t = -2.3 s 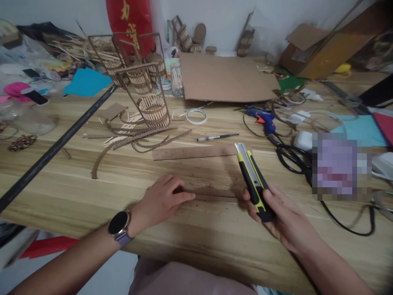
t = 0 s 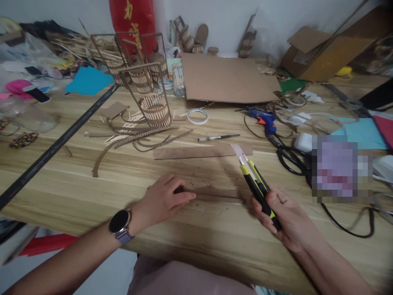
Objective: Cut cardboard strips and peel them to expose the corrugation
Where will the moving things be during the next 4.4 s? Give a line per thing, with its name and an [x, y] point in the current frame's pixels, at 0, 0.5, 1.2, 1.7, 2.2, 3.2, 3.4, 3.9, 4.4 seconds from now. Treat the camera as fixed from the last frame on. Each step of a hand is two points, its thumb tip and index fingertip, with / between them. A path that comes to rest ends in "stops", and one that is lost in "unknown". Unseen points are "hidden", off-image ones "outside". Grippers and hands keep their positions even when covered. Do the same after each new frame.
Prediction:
black and yellow utility knife: [257, 185] [271, 194] [272, 200] [270, 199] [270, 202] [266, 201] [265, 201] [261, 201] [261, 208]
wide cardboard strip: [200, 193] [200, 191] [199, 184] [211, 183] [218, 182] [228, 178] stops
left hand: [185, 196]/[193, 195] [182, 191]/[194, 193] [176, 187]/[194, 188] [210, 203]/[223, 189] [213, 197]/[228, 186] [217, 191]/[227, 174] stops
right hand: [267, 192]/[257, 198] [275, 208]/[265, 184] [281, 211]/[265, 188] [272, 208]/[260, 187] [273, 213]/[262, 188] [267, 208]/[258, 188] [266, 209]/[257, 189] [266, 213]/[257, 192] [265, 217]/[255, 195]

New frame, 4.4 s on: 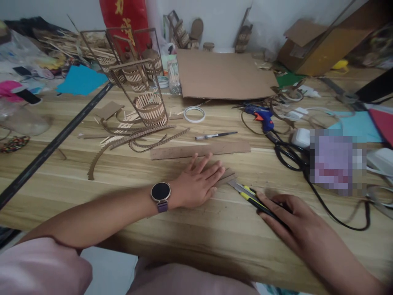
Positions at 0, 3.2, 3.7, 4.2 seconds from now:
black and yellow utility knife: [260, 205] [301, 215] [290, 219] [251, 203]
wide cardboard strip: [225, 178] [198, 188] [187, 197] [202, 191]
left hand: [216, 189]/[224, 170] [191, 192]/[196, 195] [189, 184]/[186, 187] [188, 184]/[201, 200]
right hand: [264, 214]/[254, 192] [300, 211]/[292, 214] [285, 214]/[279, 216] [240, 204]/[241, 204]

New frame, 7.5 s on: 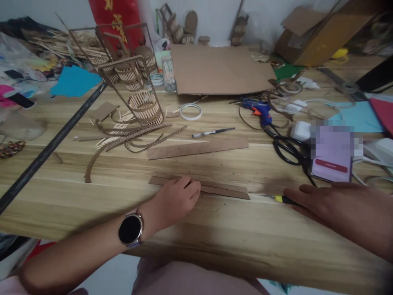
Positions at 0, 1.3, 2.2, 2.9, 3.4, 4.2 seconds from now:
wide cardboard strip: [201, 188] [211, 209] [209, 195] stops
thin cardboard strip: [206, 184] [204, 155] [200, 135] [186, 140] [180, 140] [179, 136]
left hand: [188, 191]/[194, 191] [201, 202]/[203, 197] [214, 178]/[210, 182] [212, 175]/[205, 178] [212, 177]/[203, 180] [212, 171]/[206, 178]

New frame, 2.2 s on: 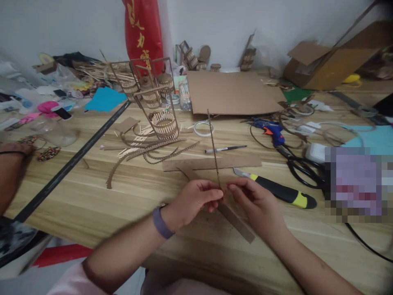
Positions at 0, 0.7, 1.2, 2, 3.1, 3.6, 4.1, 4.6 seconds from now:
thin cardboard strip: [214, 152] [201, 156] [196, 155] [195, 151] [190, 143] [207, 151] [219, 151] [214, 147]
left hand: [228, 195]/[223, 199] [226, 192]/[218, 195] [226, 194]/[216, 196] [226, 188]/[220, 194] [224, 192]/[216, 196] [227, 191]/[218, 198] [222, 198]/[218, 199] [220, 198]/[217, 205]
right hand: [226, 186]/[225, 186] [225, 197]/[219, 197] [224, 198]/[221, 201] [225, 197]/[221, 198] [224, 197]/[219, 202] [223, 198]/[220, 206] [228, 194]/[228, 201] [227, 197]/[226, 205]

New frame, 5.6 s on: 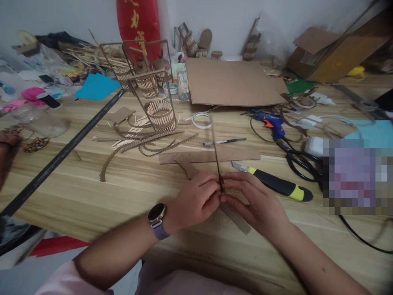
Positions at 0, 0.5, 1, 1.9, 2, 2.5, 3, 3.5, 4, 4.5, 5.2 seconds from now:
black and yellow utility knife: [275, 183] [275, 183] [275, 183] [275, 183] [275, 183] [275, 183] [275, 183] [275, 183] [275, 183] [275, 183] [265, 177]
thin cardboard strip: [216, 152] [210, 160] [212, 163] [223, 147] [219, 150] [216, 162] [226, 158] [223, 162] [226, 161] [220, 162] [213, 141]
left hand: [219, 191]/[219, 200] [219, 194]/[217, 204] [219, 199]/[218, 209] [218, 191]/[211, 199] [218, 192]/[211, 200] [222, 197]/[210, 204] [222, 191]/[218, 201] [221, 191]/[214, 204] [224, 191]/[217, 199] [221, 192]/[214, 201] [212, 177]/[209, 185]
right hand: [223, 195]/[221, 188] [228, 191]/[223, 193] [233, 190]/[231, 194] [224, 193]/[223, 193] [227, 192]/[223, 194] [234, 186]/[232, 189] [225, 193]/[224, 193] [231, 187]/[230, 190] [233, 189]/[232, 190] [228, 189]/[226, 191] [250, 180]/[253, 172]

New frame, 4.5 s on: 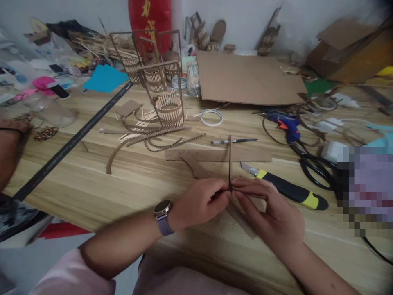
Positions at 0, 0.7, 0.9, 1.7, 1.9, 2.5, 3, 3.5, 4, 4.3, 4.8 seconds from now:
black and yellow utility knife: [287, 188] [275, 181] [266, 190] [258, 197] [259, 197] [260, 196] [260, 196] [261, 197] [254, 197] [262, 198] [257, 197]
thin cardboard strip: [230, 162] [224, 140] [218, 136] [224, 139] [221, 141] [220, 141] [224, 140] [230, 140] [224, 135] [212, 146] [225, 150]
left hand: [229, 194]/[221, 202] [220, 177]/[217, 185] [216, 173]/[213, 181] [215, 176]/[214, 183] [216, 176]/[214, 184] [217, 177]/[214, 186] [216, 178]/[214, 187] [218, 178]/[214, 187] [218, 175]/[213, 185] [217, 171]/[212, 182] [222, 173]/[219, 180]
right hand: [237, 192]/[236, 193] [259, 183]/[262, 175] [254, 192]/[249, 181] [249, 196]/[231, 185] [248, 195]/[232, 188] [249, 194]/[231, 188] [249, 195]/[230, 186] [249, 195]/[232, 189] [246, 194]/[241, 202] [253, 195]/[241, 197] [246, 195]/[231, 175]

